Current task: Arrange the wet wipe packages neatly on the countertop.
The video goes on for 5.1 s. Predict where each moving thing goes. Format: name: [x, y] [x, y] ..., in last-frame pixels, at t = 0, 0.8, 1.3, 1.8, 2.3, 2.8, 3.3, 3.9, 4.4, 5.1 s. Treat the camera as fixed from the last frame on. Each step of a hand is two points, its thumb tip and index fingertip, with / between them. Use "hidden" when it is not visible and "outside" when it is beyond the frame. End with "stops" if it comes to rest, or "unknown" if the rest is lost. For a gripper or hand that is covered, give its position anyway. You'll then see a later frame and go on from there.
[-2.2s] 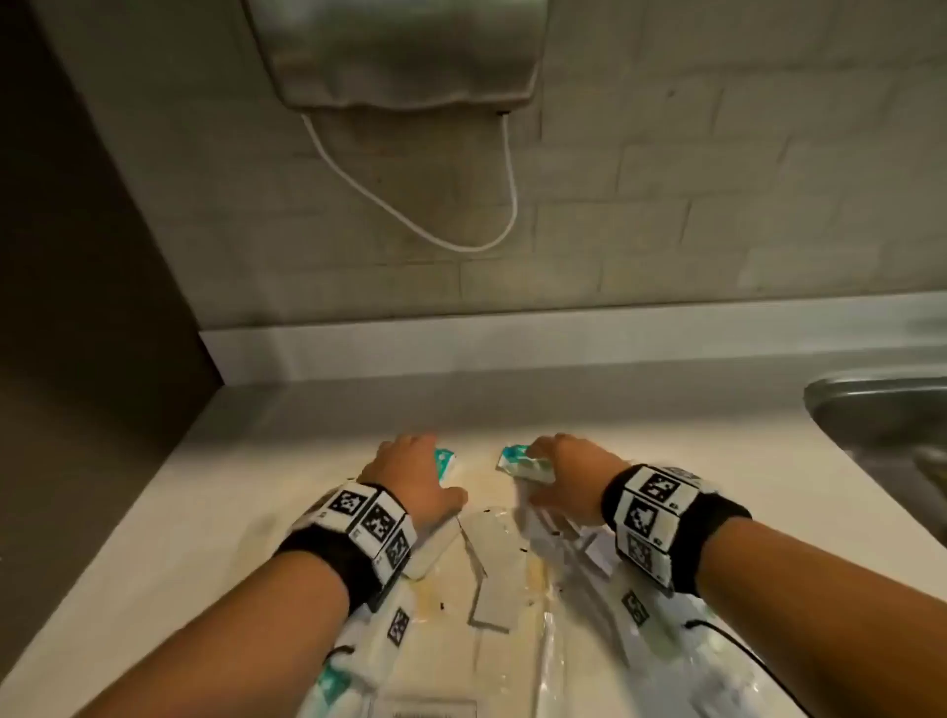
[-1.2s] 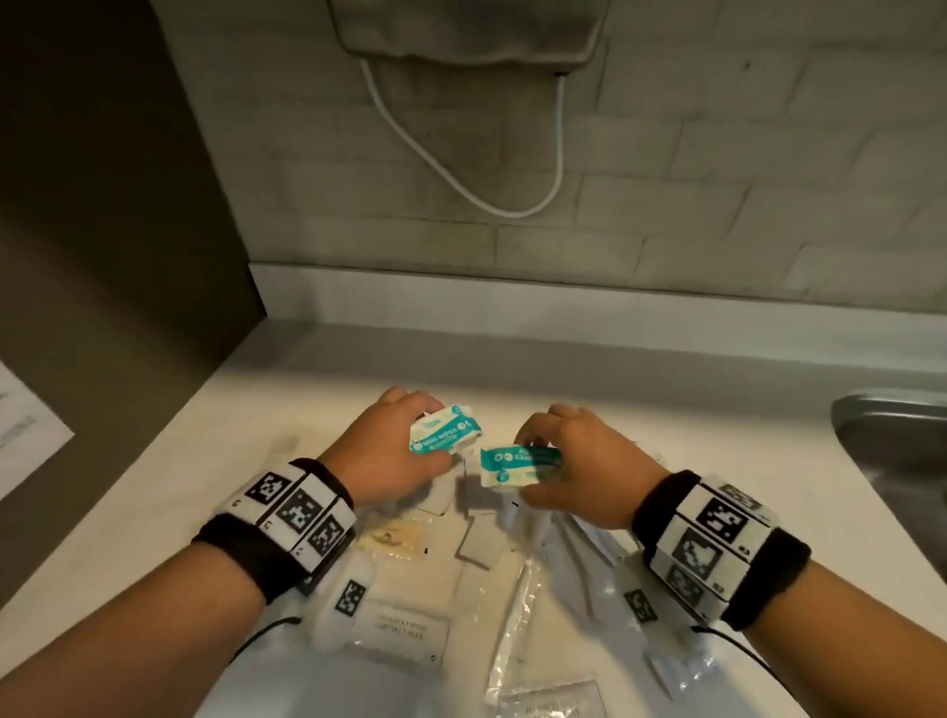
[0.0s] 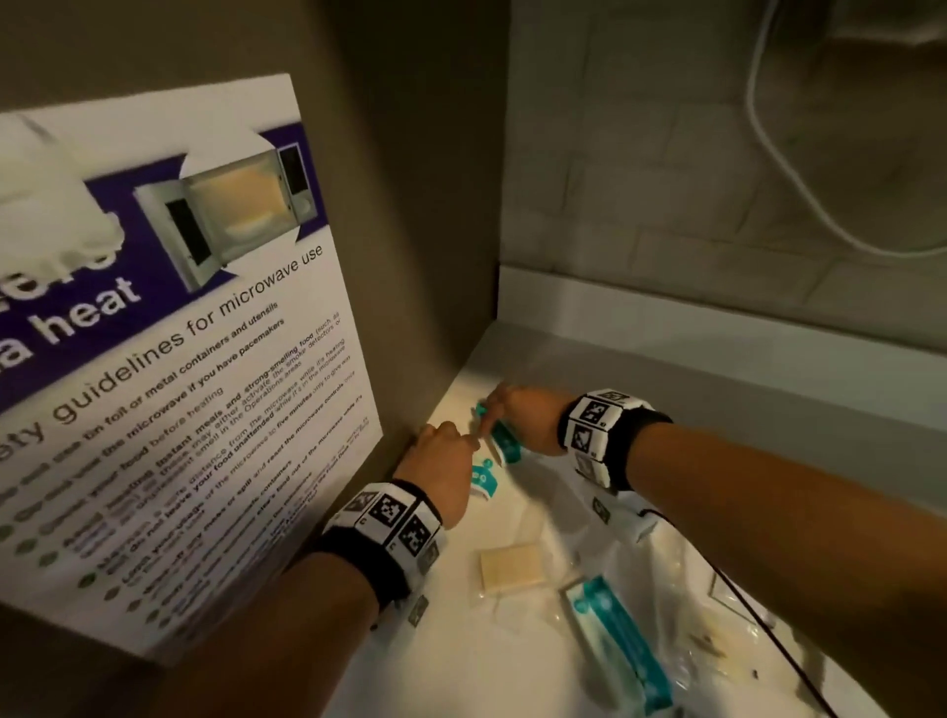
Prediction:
teal wet wipe package: [479, 475] [443, 455] [451, 454] [463, 458] [441, 444] stops
teal wet wipe package: [500, 434] [466, 431] [457, 428] stops
teal wet wipe package: [618, 644] [618, 644] [618, 644] [618, 644] [618, 644] [665, 700] [682, 669] [402, 568] [450, 546] [432, 552]
teal wet wipe package: hidden hidden hidden hidden hidden hidden outside [550, 631] [493, 521] [476, 508]
left hand: [452, 478]/[474, 438] [475, 490]/[467, 433] [470, 493]/[462, 441] [477, 486]/[477, 444] [649, 621]/[666, 609] [725, 681]/[743, 661] [745, 666]/[728, 603] [430, 573]/[429, 497] [426, 575]/[478, 521] [401, 560]/[460, 516]
right hand: [515, 440]/[480, 437] [493, 428]/[460, 406] [481, 430]/[455, 401] [485, 438]/[458, 403] [767, 574]/[759, 510] outside outside [521, 573]/[514, 487] [493, 508]/[490, 434] [520, 484]/[474, 455]

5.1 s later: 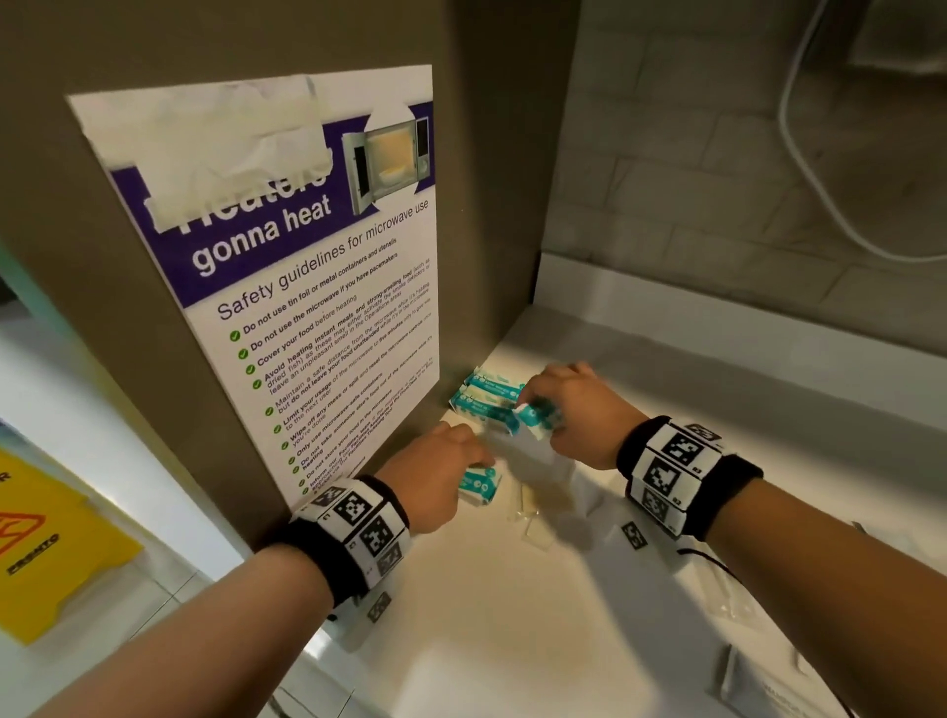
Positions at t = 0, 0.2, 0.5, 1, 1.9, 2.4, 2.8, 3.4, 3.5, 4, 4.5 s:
teal wet wipe package: [496, 386] [496, 386] [496, 386] [496, 386] [496, 386] [486, 387] [488, 379] [487, 368] [488, 368] [488, 366] [512, 369]
teal wet wipe package: [473, 483] [472, 484] [456, 471] [457, 480] [460, 449] [465, 441] [463, 436] [465, 418] [469, 419] [470, 410] [469, 430]
teal wet wipe package: [534, 413] [513, 436] [495, 463] [498, 452] [474, 426] [483, 409] stops
left hand: [450, 482]/[501, 452] [452, 500]/[482, 458] [449, 503]/[475, 456] [459, 506]/[471, 468] [475, 498]/[474, 443] [489, 488]/[493, 437] [485, 463]/[493, 438] [496, 442]/[505, 414] [496, 443]/[506, 416] [505, 446]/[500, 435] [555, 505]/[559, 461]
right hand: [557, 427]/[518, 401] [524, 438]/[483, 435] [504, 461]/[466, 457] [487, 496]/[501, 449] [489, 453]/[469, 429] [485, 404]/[475, 375] [493, 402]/[488, 377] [494, 393]/[492, 371] [494, 393]/[491, 372] [502, 393]/[495, 372] [592, 450]/[576, 419]

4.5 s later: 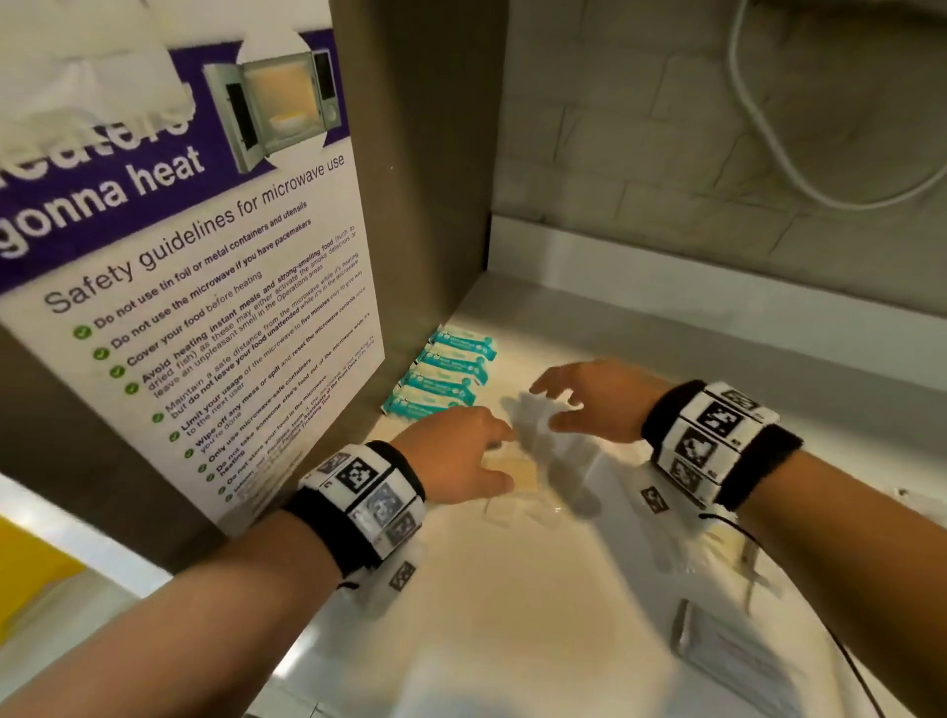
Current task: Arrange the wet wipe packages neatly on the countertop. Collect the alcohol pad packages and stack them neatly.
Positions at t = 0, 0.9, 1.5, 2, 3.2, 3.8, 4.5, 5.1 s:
plain beige bar in clear wrapper: [515, 474] [479, 394] [487, 388] [609, 539] [628, 600] stops
clear comb package: hidden [504, 460] [503, 423] [509, 397] stops
long clear package with white handle: hidden hidden hidden [652, 477] [647, 452] [677, 415] [722, 438] [700, 447]
yellow labelled bar in clear wrapper: hidden hidden hidden hidden [792, 508] [705, 540] [690, 589] [690, 589]
white printed sachet: hidden hidden hidden hidden hidden hidden [856, 513] [856, 490]
left hand: [511, 481]/[515, 435] [492, 408]/[475, 377] [504, 401]/[490, 370] [628, 564]/[622, 521] [661, 476]/[637, 411] [699, 429]/[680, 358] [746, 455]/[726, 381] [724, 459]/[702, 387]
right hand: [546, 422]/[530, 390] [504, 494]/[495, 451] [513, 443]/[511, 411] [682, 499]/[676, 454] [830, 492]/[825, 468] [732, 518]/[720, 489] [826, 527]/[851, 478] [821, 492]/[849, 481]

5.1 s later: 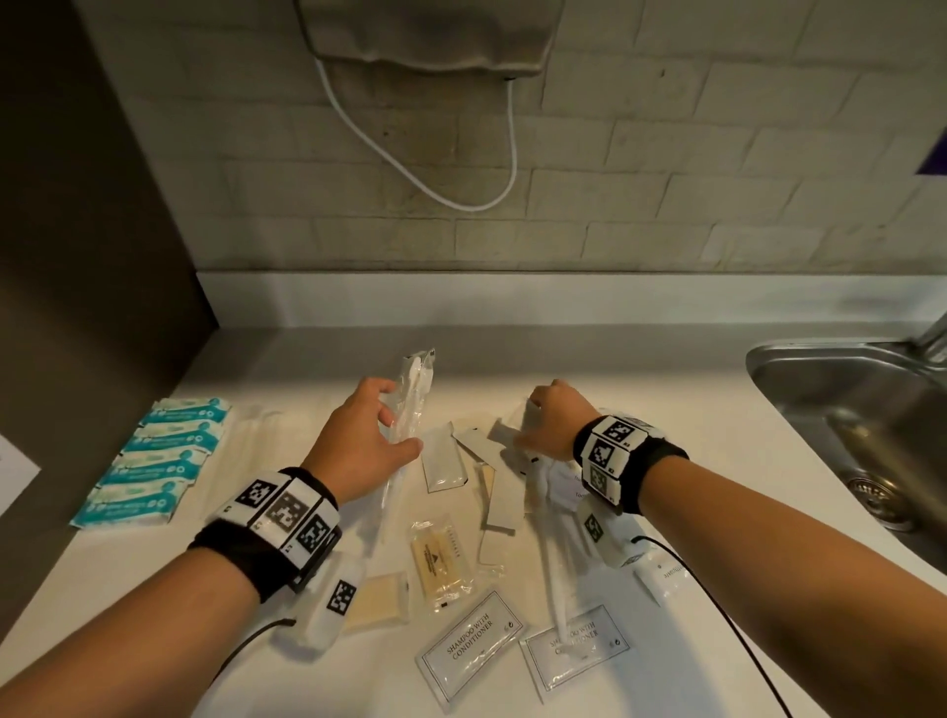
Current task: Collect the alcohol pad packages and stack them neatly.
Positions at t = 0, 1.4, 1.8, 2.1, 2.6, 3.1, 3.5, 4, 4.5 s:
white printed sachets: [442, 457] [450, 452] [438, 439] [421, 446] [414, 445] [460, 470] [469, 535] [482, 567] [491, 608]
white printed sachet: [530, 425] [528, 418] [518, 421] [474, 495] [465, 552] [538, 543] [561, 565] [591, 582] [613, 622]
left hand: [423, 440]/[396, 385] [463, 420]/[468, 404] [434, 395]/[442, 387] [395, 400]/[413, 401] [399, 453]/[409, 409] [440, 449]/[440, 452] [454, 514]/[461, 485] [455, 545]/[462, 520] [456, 589]/[457, 568]
right hand: [507, 437]/[532, 419] [524, 424]/[525, 431] [509, 426]/[507, 426] [481, 492]/[481, 486] [465, 589]/[463, 566] [532, 585]/[529, 548] [571, 597]/[544, 552] [571, 624]/[585, 613] [598, 614]/[601, 629]

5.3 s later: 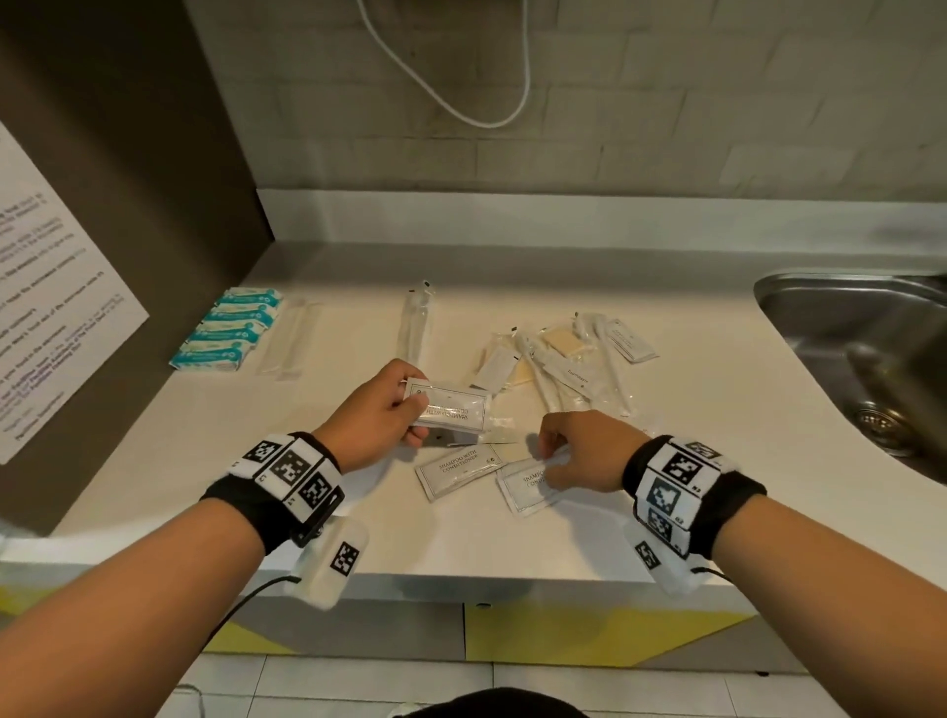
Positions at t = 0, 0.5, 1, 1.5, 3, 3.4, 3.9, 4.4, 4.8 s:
white printed sachets: [447, 407] [446, 445] [460, 459] [474, 445] [591, 288] [578, 275] [628, 293] [661, 321] [657, 333]
white printed sachet: [539, 456] [528, 472] [534, 453] [532, 404] hidden hidden hidden hidden hidden
white sachet with printed border: [533, 486] [535, 500] [539, 459] [532, 410] hidden hidden hidden hidden hidden
left hand: [423, 394]/[426, 387] [421, 445]/[422, 435] [471, 481]/[440, 461] [465, 475]/[448, 449] [578, 290]/[586, 287] [561, 278]/[568, 276] [648, 306]/[639, 287] [656, 317]/[658, 305] [642, 339]/[642, 325]
right hand: [549, 478]/[546, 457] [541, 493]/[534, 455] [549, 448]/[537, 438] [544, 404]/[558, 407] [611, 356]/[620, 328] [626, 342]/[612, 320] [642, 318]/[644, 279] [671, 347]/[675, 319] [669, 347]/[669, 333]

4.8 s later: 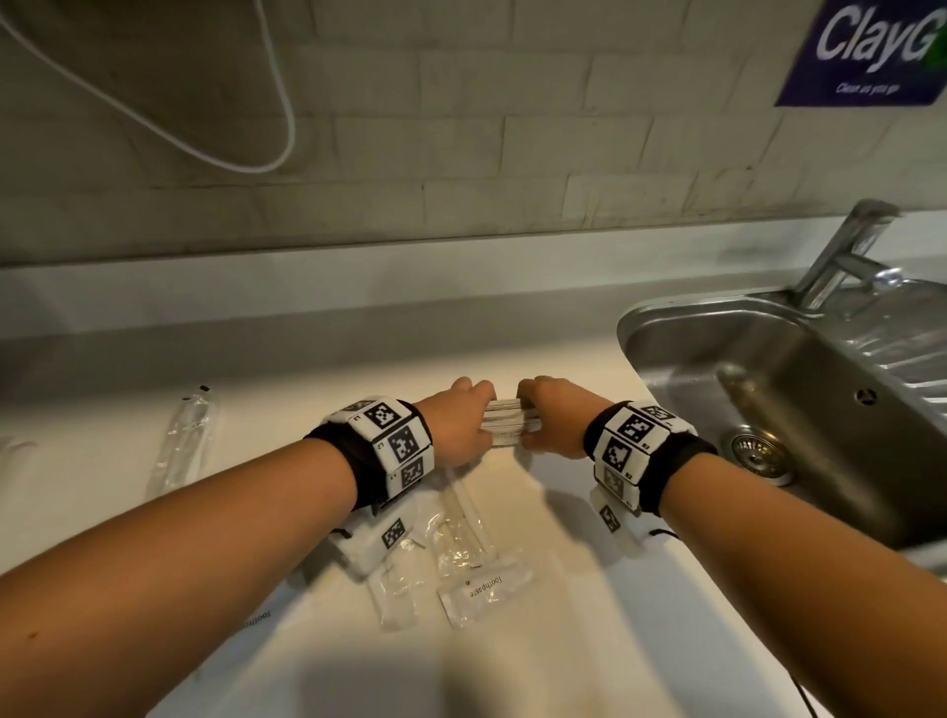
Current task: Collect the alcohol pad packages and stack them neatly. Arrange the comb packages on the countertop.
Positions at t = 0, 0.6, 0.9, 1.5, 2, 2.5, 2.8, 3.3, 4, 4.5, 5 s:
white printed sachets: [507, 420] [502, 416] [501, 413] [511, 404] [510, 404] [510, 405] [510, 406] [512, 403] stops
long clear package with white handle: [367, 552] [367, 552] [367, 552] [367, 552] [367, 552] [367, 552] [367, 552] [367, 552] [336, 532] [392, 437] [314, 412]
long clear package with white handle: [457, 526] [457, 526] [457, 526] [457, 526] [457, 526] [457, 526] [457, 526] [457, 526] [435, 487] [438, 419] [404, 448]
left hand: [490, 433]/[490, 410] [488, 426]/[482, 401] [488, 422]/[477, 395] [497, 412]/[479, 397] [497, 407]/[473, 387] [494, 409]/[477, 402] [496, 403]/[474, 382] [375, 408]/[342, 414] [365, 426]/[338, 444] [439, 469]/[392, 412] [365, 436]/[339, 389]
right hand: [524, 437]/[523, 416] [527, 429]/[527, 401] [525, 425]/[525, 399] [531, 413]/[540, 395] [528, 401]/[542, 386] [534, 400]/[540, 396] [531, 398]/[541, 399] [442, 422]/[468, 410] [438, 442]/[453, 443] [425, 416]/[449, 406] [417, 443]/[429, 437]

